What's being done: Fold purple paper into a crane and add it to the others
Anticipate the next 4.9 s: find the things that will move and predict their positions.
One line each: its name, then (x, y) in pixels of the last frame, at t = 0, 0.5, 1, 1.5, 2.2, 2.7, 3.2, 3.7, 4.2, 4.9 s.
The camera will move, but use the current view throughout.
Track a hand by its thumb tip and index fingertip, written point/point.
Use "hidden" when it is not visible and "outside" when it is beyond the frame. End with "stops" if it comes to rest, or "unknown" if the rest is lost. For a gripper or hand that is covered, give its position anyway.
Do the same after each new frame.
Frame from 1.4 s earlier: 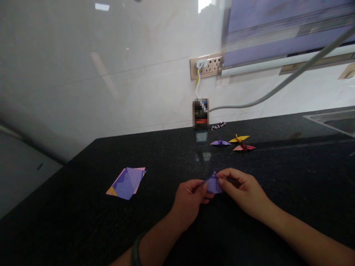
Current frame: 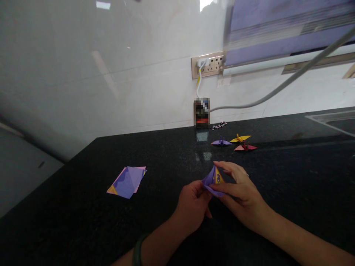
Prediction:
partly folded purple origami paper: (214, 181) (209, 186) (218, 191) (212, 186) (214, 193) (217, 188) (217, 189) (217, 198) (217, 199) (219, 201)
left hand: (214, 188)/(218, 192) (210, 182)/(213, 184) (211, 191)/(219, 188) (209, 188)/(214, 182) (215, 187)/(219, 186) (208, 181)/(215, 195) (213, 185)/(219, 200) (208, 194)/(215, 203) (209, 194)/(213, 202) (210, 195)/(216, 207)
right hand: (219, 190)/(210, 188) (220, 200)/(210, 194) (213, 189)/(214, 177) (210, 203)/(207, 188) (211, 198)/(211, 190) (215, 185)/(213, 187) (215, 185)/(220, 179) (222, 189)/(213, 189) (222, 191)/(214, 192) (222, 197)/(216, 195)

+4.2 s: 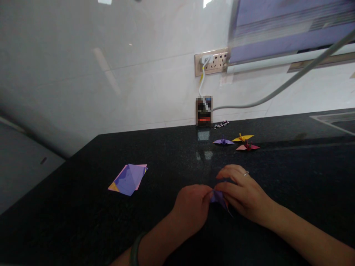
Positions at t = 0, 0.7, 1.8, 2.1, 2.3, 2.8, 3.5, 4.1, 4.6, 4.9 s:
partly folded purple origami paper: (219, 198) (221, 200) (222, 200) (221, 197) (220, 196) (223, 200) (227, 205) (226, 206) (213, 185) (214, 186)
left hand: (211, 193)/(215, 201) (212, 195)/(218, 206) (214, 194)/(221, 198) (214, 193)/(221, 192) (213, 191)/(218, 189) (216, 187)/(215, 193) (223, 191)/(233, 204) (225, 196)/(230, 205) (208, 178)/(215, 184) (209, 183)/(213, 186)
right hand: (224, 190)/(216, 191) (224, 196)/(219, 195) (224, 194)/(215, 190) (226, 192)/(219, 191) (227, 193)/(217, 190) (228, 187)/(220, 175) (223, 184)/(223, 170) (217, 184)/(219, 190) (220, 178)/(217, 183) (215, 187)/(218, 194)

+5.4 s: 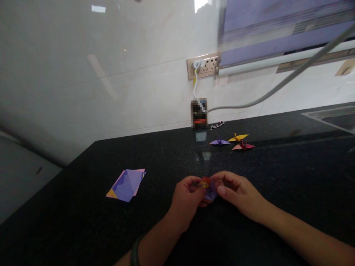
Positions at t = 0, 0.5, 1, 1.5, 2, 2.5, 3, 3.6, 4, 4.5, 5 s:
partly folded purple origami paper: (207, 189) (206, 188) (209, 190) (208, 189) (210, 188) (207, 191) (209, 193) stops
left hand: (210, 188)/(205, 183) (211, 188)/(210, 184) (213, 189)/(211, 185) (209, 189)/(210, 189) (207, 196)/(211, 188) (208, 191)/(210, 188) (213, 191)/(213, 190) (217, 194)/(214, 193) (215, 193)/(215, 193) (213, 196)/(215, 194) (213, 193)/(212, 192)
right hand: (214, 187)/(210, 185) (212, 187)/(207, 186) (212, 185)/(208, 187) (213, 186)/(211, 188) (217, 184)/(211, 184) (215, 181)/(209, 180) (210, 188)/(209, 191) (210, 185)/(209, 191) (213, 184)/(210, 192) (213, 182)/(212, 189) (212, 184)/(210, 188)

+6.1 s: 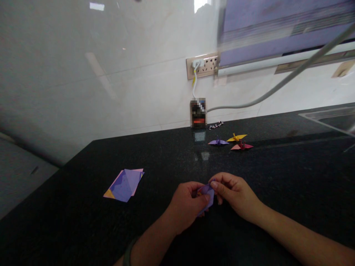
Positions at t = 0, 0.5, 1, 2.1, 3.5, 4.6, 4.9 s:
left hand: (212, 196)/(213, 194) (213, 194)/(211, 191) (212, 193)/(211, 191) (212, 199)/(213, 197) (210, 186)/(208, 183) (212, 189)/(211, 190) (207, 184)/(206, 189)
right hand: (211, 184)/(209, 187) (210, 188)/(210, 188) (207, 188)/(209, 193) (216, 180)/(214, 189) (212, 187)/(213, 191) (213, 191)/(211, 194) (211, 188)/(211, 195)

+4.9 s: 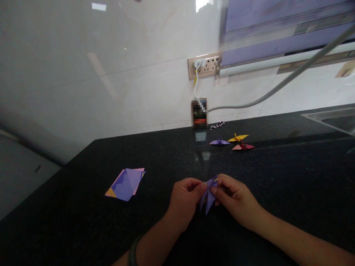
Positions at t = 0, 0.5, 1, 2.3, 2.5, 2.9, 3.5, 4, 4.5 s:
partly folded purple origami paper: (209, 194) (209, 196) (211, 198) (213, 201) (213, 203) (214, 204) (215, 204) (215, 197) (222, 180)
left hand: (208, 184)/(207, 189) (211, 187)/(210, 192) (213, 188)/(212, 195) (212, 190)/(212, 197) (215, 192)/(212, 197) (215, 193)/(213, 200) (215, 193)/(214, 201) (215, 194)/(215, 188) (215, 195)/(208, 184)
right hand: (212, 189)/(212, 195) (213, 187)/(211, 191) (217, 182)/(212, 184) (218, 183)/(213, 186) (211, 190)/(213, 193) (212, 187)/(213, 196) (217, 179)/(216, 193) (215, 182)/(218, 191) (228, 167)/(227, 174)

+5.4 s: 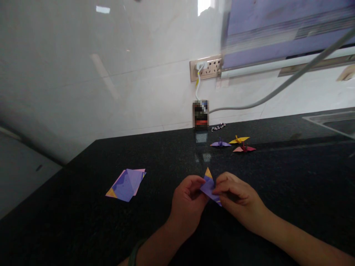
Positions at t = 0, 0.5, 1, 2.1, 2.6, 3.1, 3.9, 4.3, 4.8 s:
left hand: (213, 194)/(207, 183) (214, 193)/(208, 182) (210, 188)/(208, 191) (204, 182)/(201, 186) (212, 191)/(215, 193) (213, 194)/(217, 195) (212, 191)/(215, 193) (206, 186)/(209, 188) (203, 181)/(204, 183)
right hand: (217, 197)/(213, 197) (213, 187)/(214, 186) (211, 193)/(212, 197) (215, 183)/(215, 188) (215, 189)/(214, 194) (217, 191)/(214, 195) (214, 190)/(214, 200) (217, 185)/(219, 196) (226, 170)/(221, 175)

